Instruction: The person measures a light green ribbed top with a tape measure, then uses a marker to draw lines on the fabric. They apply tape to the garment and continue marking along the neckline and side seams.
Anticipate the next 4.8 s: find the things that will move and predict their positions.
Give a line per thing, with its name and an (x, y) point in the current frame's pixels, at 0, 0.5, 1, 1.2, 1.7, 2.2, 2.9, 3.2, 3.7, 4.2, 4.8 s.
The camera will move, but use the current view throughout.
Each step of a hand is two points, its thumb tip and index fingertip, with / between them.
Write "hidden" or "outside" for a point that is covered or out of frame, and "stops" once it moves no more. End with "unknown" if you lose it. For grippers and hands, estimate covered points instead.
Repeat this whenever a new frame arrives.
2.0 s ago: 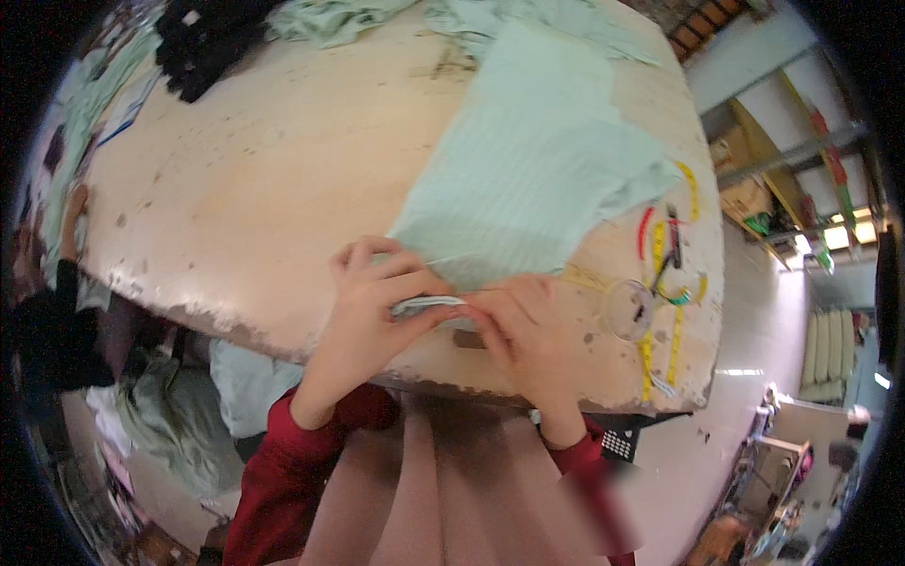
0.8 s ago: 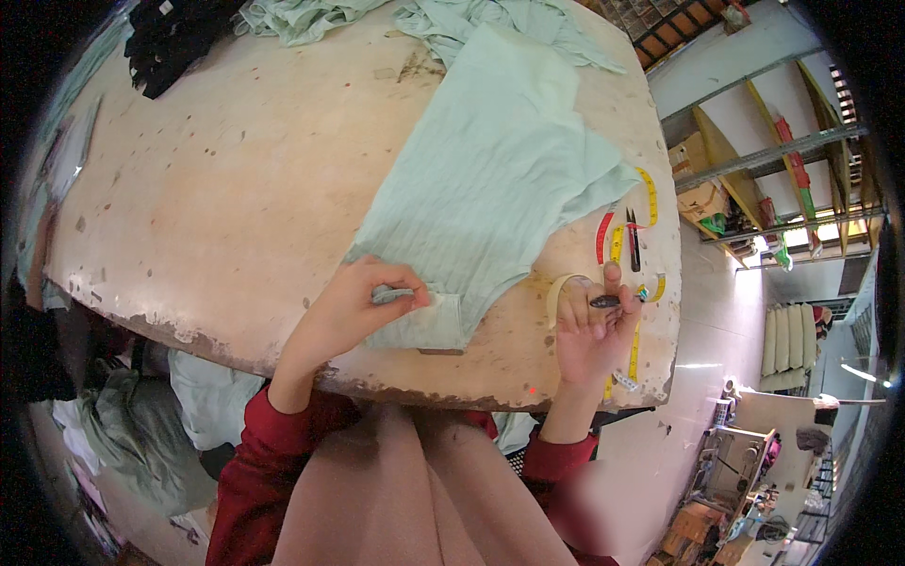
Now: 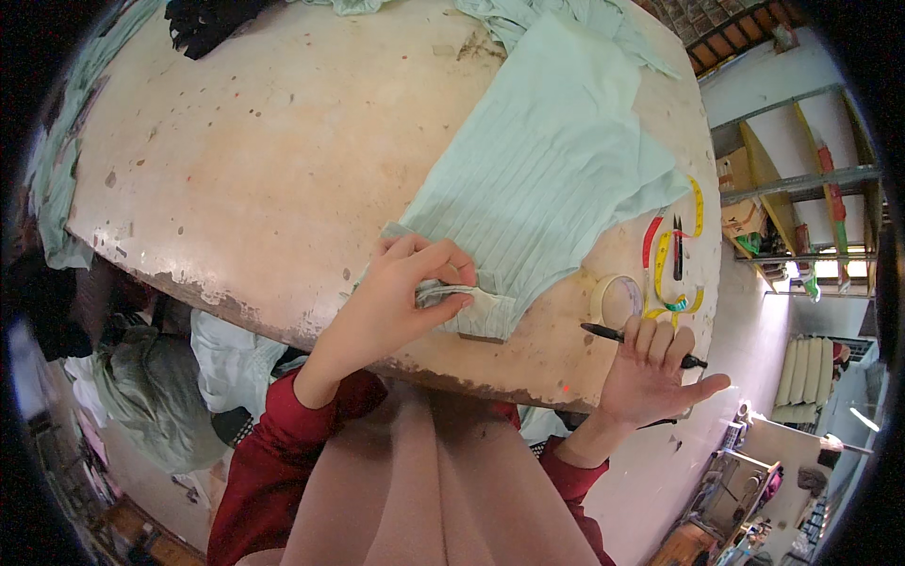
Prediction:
black marker pen: (643, 345) (567, 340) (551, 328) (545, 331) (542, 327) (538, 326) (558, 327) (562, 333) (562, 340) (557, 337) (552, 323)
left hand: (464, 301)/(464, 280) (457, 311)/(476, 295) (460, 305)/(469, 298) (461, 302)/(470, 289) (459, 302)/(472, 285) (464, 302)/(481, 286) (464, 310)/(471, 302) (459, 307)/(463, 307) (458, 310)/(463, 312) (463, 316)/(479, 310) (461, 296)/(465, 284)
right hand: (720, 368)/(671, 369) (517, 328)/(528, 300) (494, 310)/(503, 301) (486, 311)/(501, 302) (486, 314)/(502, 299) (491, 305)/(496, 287) (500, 306)/(498, 290) (503, 315)/(505, 296) (496, 328)/(511, 306) (496, 324)/(505, 304) (503, 305)/(510, 293)

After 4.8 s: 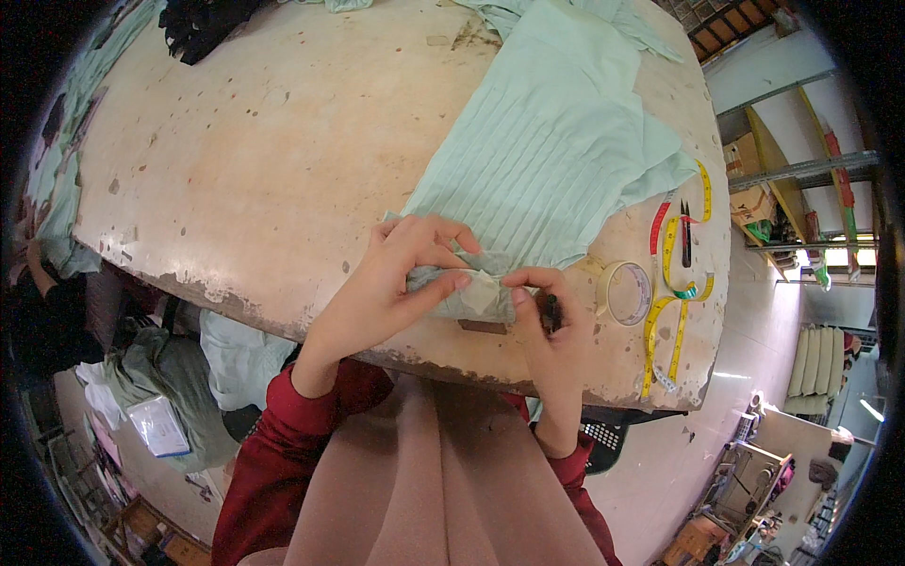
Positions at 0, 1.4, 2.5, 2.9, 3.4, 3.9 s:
black marker pen: (552, 311) (551, 291) (525, 298) (534, 286) (555, 273) (544, 278)
left hand: (460, 286)/(464, 273) (452, 272)/(447, 232) (466, 286)/(447, 240) (448, 288)/(445, 235) (432, 252)/(427, 220) (429, 250)/(431, 224)
right hand: (505, 294)/(511, 282) (506, 271)/(551, 220) (488, 278)/(490, 261) (496, 267)/(498, 250) (513, 255)/(515, 243) (507, 259)/(516, 248)

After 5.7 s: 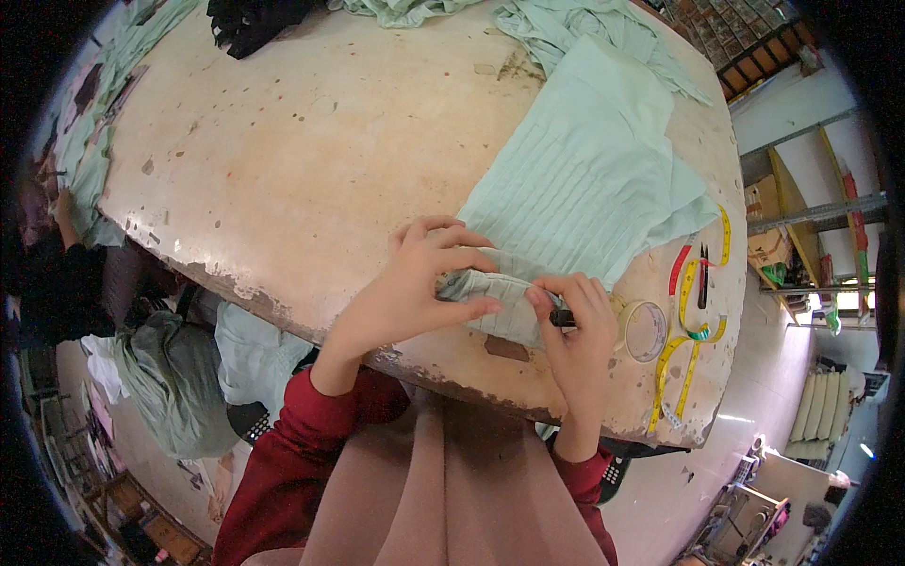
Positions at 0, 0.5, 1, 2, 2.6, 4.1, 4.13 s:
black marker pen: (566, 318) (560, 307) (560, 303) (560, 301) (563, 307) (629, 347) (629, 347)
roll of masking tape: (643, 331) (643, 331) (643, 331) (643, 331) (643, 331) (641, 311) (643, 312)
left hand: (486, 306)/(486, 278) (494, 287)/(489, 259) (471, 273)/(483, 264) (483, 258)/(487, 257) (466, 250)/(481, 248) (503, 317)/(525, 284) (502, 315)/(523, 282)
right hand: (535, 296)/(544, 290) (534, 285)/(546, 277) (534, 279)/(547, 274) (536, 281)/(548, 274) (539, 280)/(551, 276) (619, 347)/(632, 328) (620, 345)/(631, 328)

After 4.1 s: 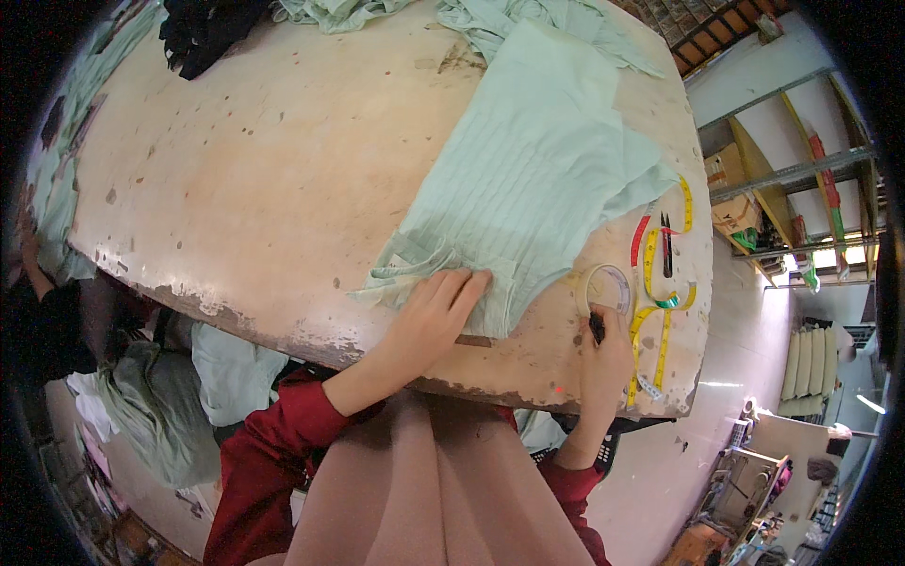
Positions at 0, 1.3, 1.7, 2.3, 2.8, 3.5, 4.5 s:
light green ribbed top: (526, 173) (515, 168) (515, 168) (515, 168) (527, 165) (537, 157) (532, 155)
black marker pen: (597, 328) (619, 391) (627, 365) (620, 306) (542, 341) (570, 290) (577, 283)
roll of masking tape: (607, 291) (562, 308) (561, 262) (587, 286) (627, 315) stops
piece of masking tape: hidden hidden hidden (632, 248) (562, 256) (591, 203) (596, 203)
left hand: (461, 310)/(478, 274) (562, 368)/(586, 336) (563, 319)/(583, 305) (580, 310)/(591, 237) (521, 212)/(549, 213) (454, 249)/(454, 223) (448, 245)/(456, 212)
right hand: (587, 327)/(597, 309) (593, 350)/(602, 342) (596, 323)/(608, 321) (602, 285)/(621, 258) (510, 327)/(568, 269) (534, 279)/(591, 216) (538, 268)/(601, 213)

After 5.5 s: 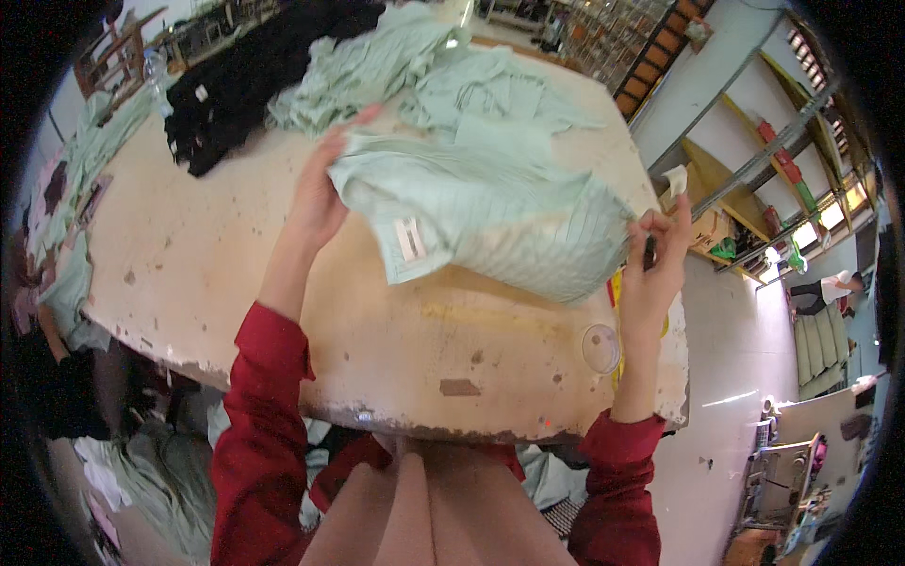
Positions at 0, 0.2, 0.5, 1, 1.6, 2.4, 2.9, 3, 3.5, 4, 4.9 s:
light green ribbed top: (488, 212) (470, 166) (470, 95) (424, 361) (423, 380) (420, 389) (425, 399) (425, 397) (429, 396) (426, 402) (429, 395)
black marker pen: (649, 252) (770, 236) (681, 244) (591, 255) (619, 275) (500, 462) (516, 445) (543, 406) (502, 276) (497, 290) (538, 291)
piece of masking tape: (676, 180) (776, 125) (728, 154) (661, 194) (607, 226) (496, 404) (495, 390) (509, 366) hidden hidden (518, 268)
left hand: (347, 140)/(378, 128) (208, 112)/(239, 88) unknown
right hand: (620, 238)/(667, 189) (725, 197)/(772, 145) unknown

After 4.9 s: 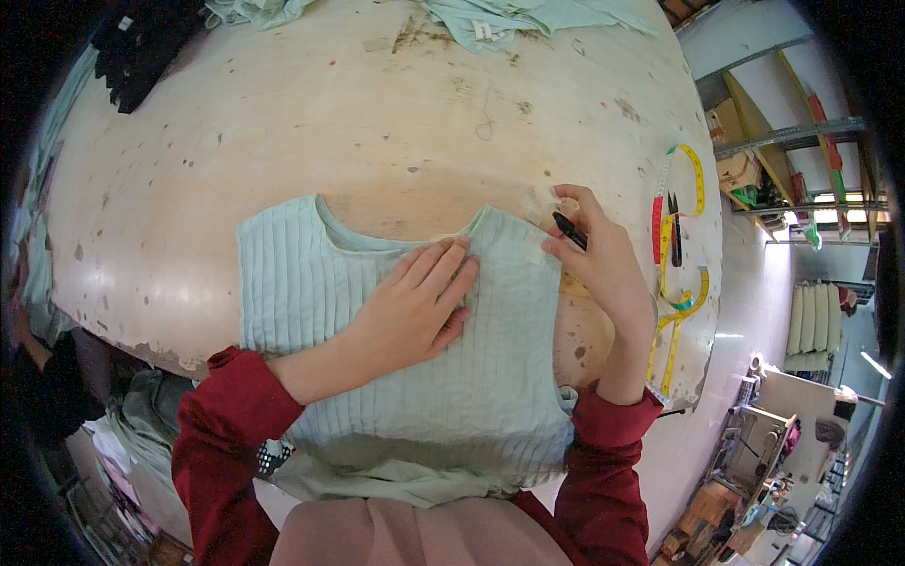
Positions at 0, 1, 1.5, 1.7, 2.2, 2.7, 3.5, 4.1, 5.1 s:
light green ribbed top: (417, 368) (420, 356) (424, 358) stops
black marker pen: (570, 231) (595, 237) (600, 241) (602, 243) (614, 255) (618, 256) (611, 256) (573, 259) (668, 241)
piece of masking tape: (546, 195) (560, 176) (562, 176) (563, 174) (566, 174) (571, 176) (550, 239) (525, 241) (522, 235)
left hand: (456, 315)/(476, 260) (496, 243)/(495, 230) (512, 241)/(496, 227) (513, 239)/(498, 225) (523, 245)/(514, 231) (521, 246)/(516, 235) (518, 241)/(515, 202) (516, 266)/(533, 206) (506, 229)/(512, 221)
right hand: (549, 239)/(560, 193) (559, 247)/(572, 174) (565, 248)/(573, 175) (566, 248)/(574, 175) (571, 257)/(577, 176) (573, 258)/(581, 177) (553, 241)/(566, 214) (536, 250)/(542, 234) (727, 232)/(672, 189)

